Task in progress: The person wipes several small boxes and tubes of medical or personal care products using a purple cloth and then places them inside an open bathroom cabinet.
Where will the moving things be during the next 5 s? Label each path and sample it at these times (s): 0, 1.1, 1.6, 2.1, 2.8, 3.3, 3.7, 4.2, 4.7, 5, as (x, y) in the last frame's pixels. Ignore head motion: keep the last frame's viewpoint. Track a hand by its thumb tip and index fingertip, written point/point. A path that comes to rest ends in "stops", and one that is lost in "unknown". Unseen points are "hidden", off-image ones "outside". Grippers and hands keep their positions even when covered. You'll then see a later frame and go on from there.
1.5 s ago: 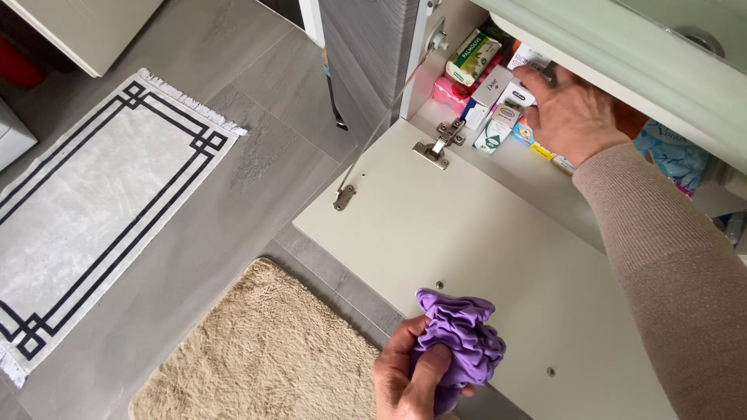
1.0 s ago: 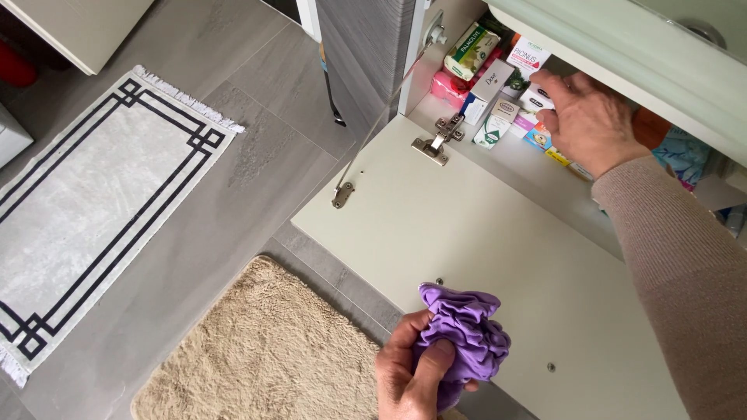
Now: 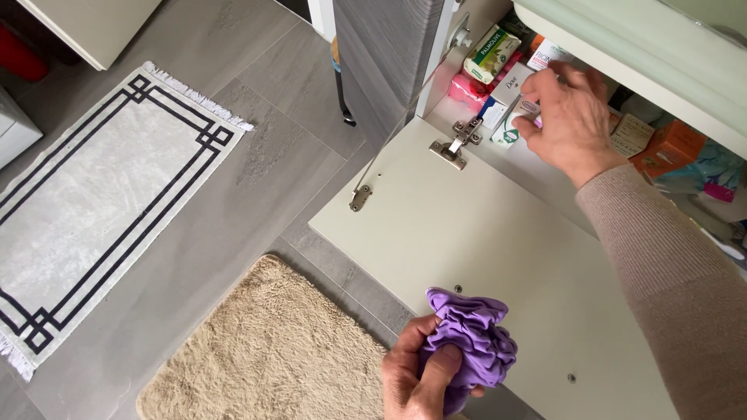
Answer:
purple cloth: (470, 341) (481, 340) (506, 345) (502, 346) (522, 391) outside outside outside outside outside
left hand: (455, 348)/(456, 328) (465, 345)/(471, 323) (492, 350)/(496, 322) (488, 347)/(489, 327) (510, 391)/(507, 370) outside outside outside outside outside
right hand: (521, 126)/(529, 90) (631, 199)/(685, 184) (610, 168)/(641, 148) (613, 170)/(637, 141) (622, 351)/(594, 326) outside outside outside outside outside

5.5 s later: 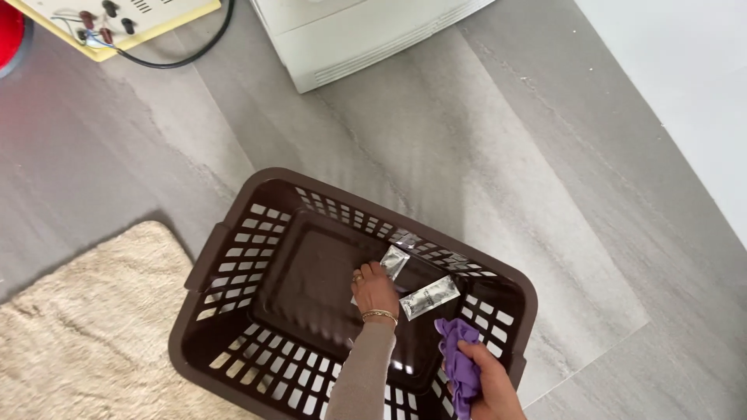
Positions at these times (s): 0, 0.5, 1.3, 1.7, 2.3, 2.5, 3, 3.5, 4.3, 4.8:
purple cloth: (460, 362) (452, 385) hidden hidden hidden hidden hidden hidden hidden hidden
silver-white foil sachet: (391, 265) (401, 335) hidden hidden hidden hidden hidden hidden hidden hidden
left hand: (382, 287)/(376, 269) (388, 334)/(392, 333) unknown
right hand: (459, 343)/(453, 339) (449, 338)/(437, 343) unknown

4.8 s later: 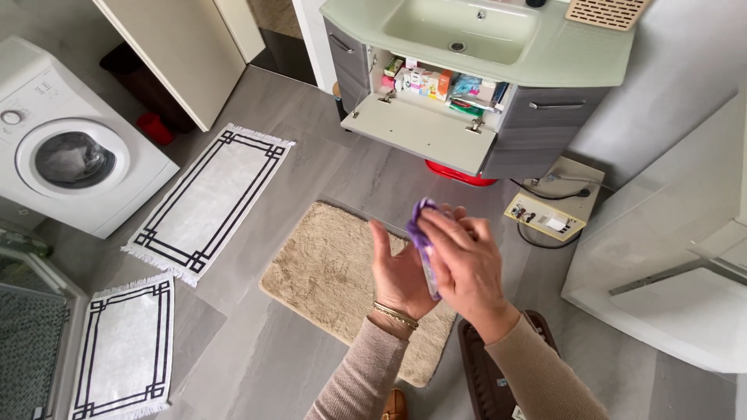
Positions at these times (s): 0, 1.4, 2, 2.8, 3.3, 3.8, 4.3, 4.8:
purple cloth: (423, 231) (426, 281) (456, 261) (459, 244) (461, 238) (414, 236) (394, 245) (382, 264)
silver-white foil sachet: (430, 273) (414, 236) (436, 260) (426, 267) (427, 264) (411, 264) (401, 238) (391, 232)
left hand: (369, 222)/(450, 211) (392, 223)/(405, 205) (426, 239)/(434, 216) (414, 252)/(408, 229) (382, 246)/(414, 219) (362, 237)/(420, 219) (333, 233)/(403, 206) (317, 232)/(387, 203)
right hand: (433, 246)/(422, 225) (412, 282)/(416, 263) (466, 226)/(481, 219) (473, 234)/(468, 223) (447, 236)/(471, 226) (415, 245)/(418, 228) (400, 255)/(393, 242) (392, 278)/(380, 266)

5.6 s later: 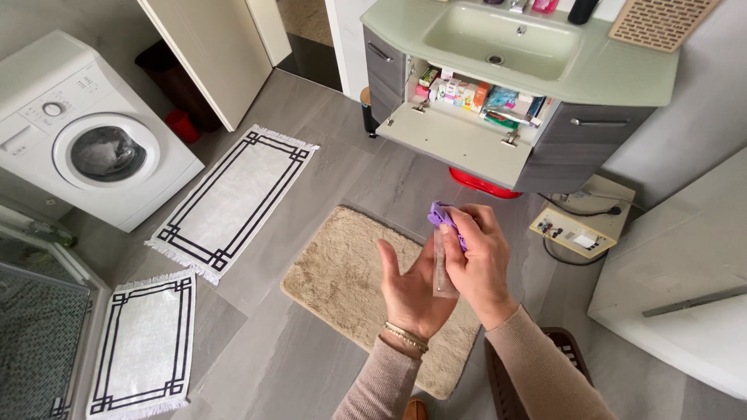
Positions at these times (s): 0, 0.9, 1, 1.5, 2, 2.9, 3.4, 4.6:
purple cloth: (445, 222) (436, 243) (447, 219) (436, 266) (463, 156) (500, 142) (466, 145) (443, 149)
silver-white foil sachet: (445, 265) (440, 247) (447, 262) (431, 225) (459, 194) (466, 147) (439, 137) (414, 109)
left hand: (378, 239)/(454, 218) (372, 243)/(441, 222) (375, 242)/(452, 215) (365, 223)/(431, 198) (453, 179)/(460, 166) (434, 137)/(454, 126) (431, 119)/(442, 117) (399, 105)/(406, 103)
right hand: (447, 224)/(445, 211) (443, 256)/(438, 241) (451, 226)/(448, 213) (439, 269)/(428, 264) (467, 164)/(458, 151) (491, 141)/(486, 134) (448, 140)/(452, 143) (435, 136)/(432, 136)

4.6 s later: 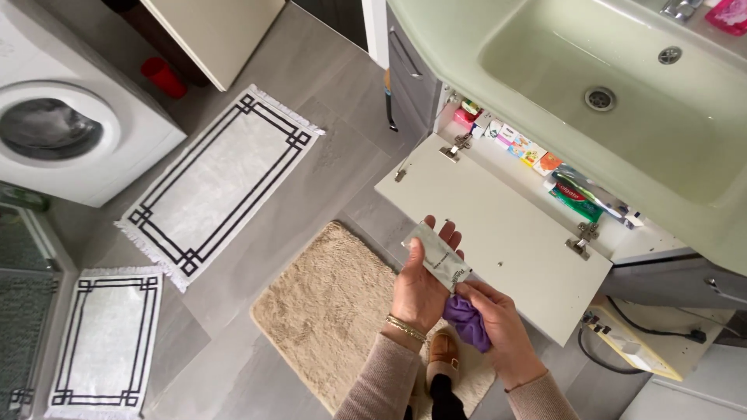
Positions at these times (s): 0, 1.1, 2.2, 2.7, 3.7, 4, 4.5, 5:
purple cloth: (467, 320) (504, 187) (502, 291) outside outside outside outside outside
silver-white foil sachet: (437, 257) (490, 154) (491, 137) stops
left hand: (414, 241)/(430, 219) (452, 213)/(465, 211) (473, 277)/(476, 260) outside outside outside outside outside
right hand: (461, 289)/(457, 284) (501, 173)/(503, 170) (510, 277)/(503, 266) outside outside outside outside outside

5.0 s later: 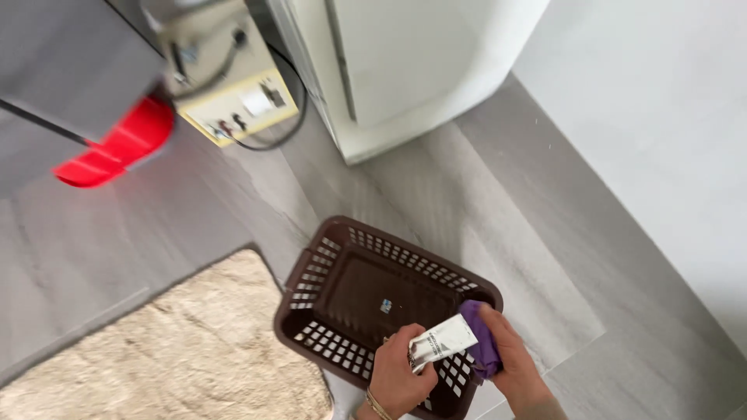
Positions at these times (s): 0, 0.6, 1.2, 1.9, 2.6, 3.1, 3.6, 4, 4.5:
purple cloth: (481, 338) outside hidden hidden hidden hidden hidden hidden hidden
silver-white Palette sachet: (442, 341) outside hidden hidden hidden hidden hidden hidden hidden
left hand: (427, 363)/(424, 332) (322, 382)/(334, 311) unknown
right hand: (482, 306)/(473, 307) (441, 406)/(439, 357) unknown

